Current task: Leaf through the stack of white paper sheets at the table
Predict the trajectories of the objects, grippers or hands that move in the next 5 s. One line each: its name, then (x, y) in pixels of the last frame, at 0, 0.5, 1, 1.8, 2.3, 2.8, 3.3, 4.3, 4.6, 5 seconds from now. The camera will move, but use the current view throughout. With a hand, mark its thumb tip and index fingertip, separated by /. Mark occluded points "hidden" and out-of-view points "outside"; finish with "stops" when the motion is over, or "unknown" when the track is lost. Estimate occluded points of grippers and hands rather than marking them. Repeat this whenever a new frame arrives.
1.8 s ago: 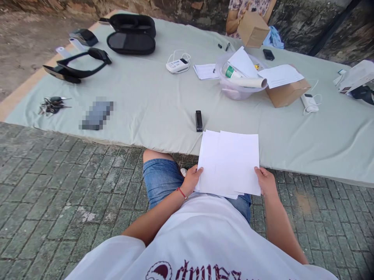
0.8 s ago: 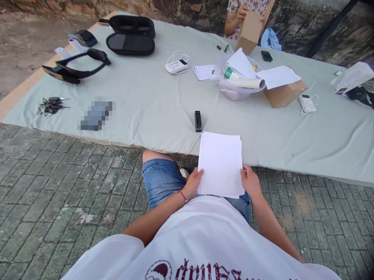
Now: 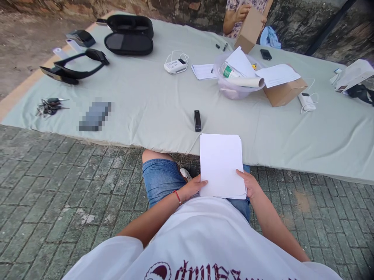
stack of white paper sheets: (222, 166) (225, 141) (238, 137) (223, 162) (228, 157) (225, 160) stops
left hand: (209, 180)/(211, 175) (211, 148)/(212, 138) (220, 137)/(220, 130) (213, 159)/(215, 161) (212, 156)/(215, 153) (208, 148)/(211, 145) (206, 146)/(211, 145) (203, 143)/(210, 146) unknown
right hand: (235, 171)/(232, 170) (241, 156)/(237, 151) (239, 141)/(238, 135) (234, 160)/(231, 160) (241, 163)/(236, 162) (238, 165)/(234, 165) (239, 164)/(234, 164) (246, 161)/(239, 162) (247, 162)/(246, 167) (245, 162)/(245, 170)

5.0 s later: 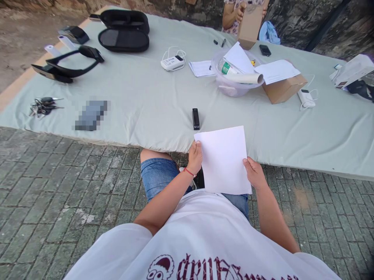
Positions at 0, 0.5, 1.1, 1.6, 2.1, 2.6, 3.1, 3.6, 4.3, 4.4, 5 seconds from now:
left hand: (200, 140)/(204, 142) (198, 140)/(201, 145) (199, 142)/(200, 145) (196, 142)/(199, 147) (215, 134)/(215, 140) (215, 134)/(215, 140) (215, 134)/(214, 141) (214, 135)/(215, 140) (214, 136)/(214, 142) (214, 135)/(213, 142) (210, 133)/(210, 140)
right hand: (244, 160)/(244, 168) (245, 160)/(247, 168) (246, 161)/(247, 169) (245, 160)/(245, 167) (247, 140)/(243, 133) (219, 130)/(210, 130) (220, 128)/(213, 124) (218, 131)/(215, 132) (215, 129)/(217, 135) (215, 129)/(218, 135) (242, 135)/(241, 139)

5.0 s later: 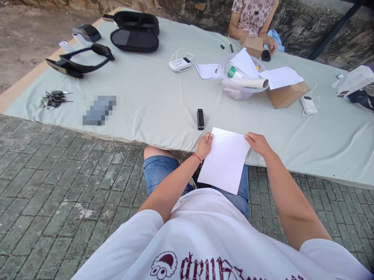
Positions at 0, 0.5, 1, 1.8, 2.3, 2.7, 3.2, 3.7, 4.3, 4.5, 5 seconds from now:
stack of white paper sheets: (224, 159) (225, 160) (222, 159) (219, 156) (219, 151) (219, 152) stops
left hand: (214, 133)/(213, 140) (213, 134)/(212, 140) (204, 137)/(204, 142) (200, 141)/(200, 142) unknown
right hand: (245, 137)/(244, 141) (251, 139)/(249, 141) (244, 137)/(243, 141) (232, 139)/(231, 140) (229, 135)/(230, 134) (229, 134)/(230, 135) (230, 134)/(229, 136) (231, 142)/(229, 142) (227, 138)/(229, 139) (228, 135)/(230, 136) (233, 139)/(232, 140)

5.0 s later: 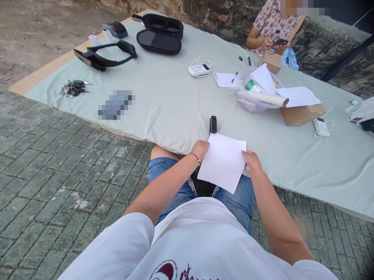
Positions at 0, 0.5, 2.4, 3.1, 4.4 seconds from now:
stack of white paper sheets: (223, 162) (220, 162) (219, 173) (226, 170) (234, 166)
right hand: (242, 151)/(241, 152) (210, 115)/(212, 108) (236, 182)/(233, 181) (242, 181)/(239, 177) (254, 180)/(253, 180)

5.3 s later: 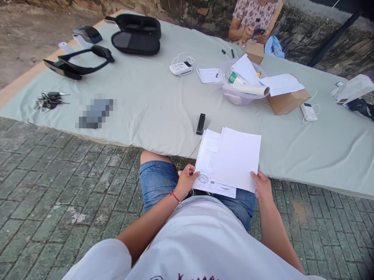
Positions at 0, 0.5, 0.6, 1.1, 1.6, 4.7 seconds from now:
left hand: (201, 172)/(196, 171) (201, 168)/(202, 174) (203, 171)/(201, 174) (201, 169)/(196, 170) (201, 168)/(203, 173) (202, 171)/(203, 172)
right hand: (251, 172)/(251, 171) (241, 173)/(240, 172) (239, 173)/(238, 172) (248, 174)/(248, 173) (242, 174)/(240, 174) (249, 173)/(247, 171)

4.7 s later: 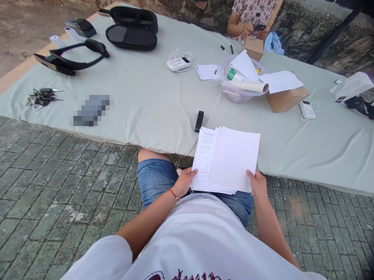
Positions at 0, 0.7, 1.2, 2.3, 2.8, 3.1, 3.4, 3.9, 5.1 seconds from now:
stack of white paper sheets: (226, 159) (223, 160) (228, 159) (220, 161) (220, 160) (224, 160) (219, 160) (216, 161) (219, 165)
left hand: (201, 169)/(202, 170) (199, 168)/(202, 170) (199, 167)/(203, 170) (201, 169)/(203, 169) (197, 166)/(200, 169) (199, 168)/(202, 169) (198, 168)/(202, 169) (201, 170)/(203, 171) (208, 161)/(209, 162)
right hand: (247, 170)/(246, 168) (236, 175)/(235, 171) (245, 172)/(244, 169) (236, 175)/(233, 172) unknown

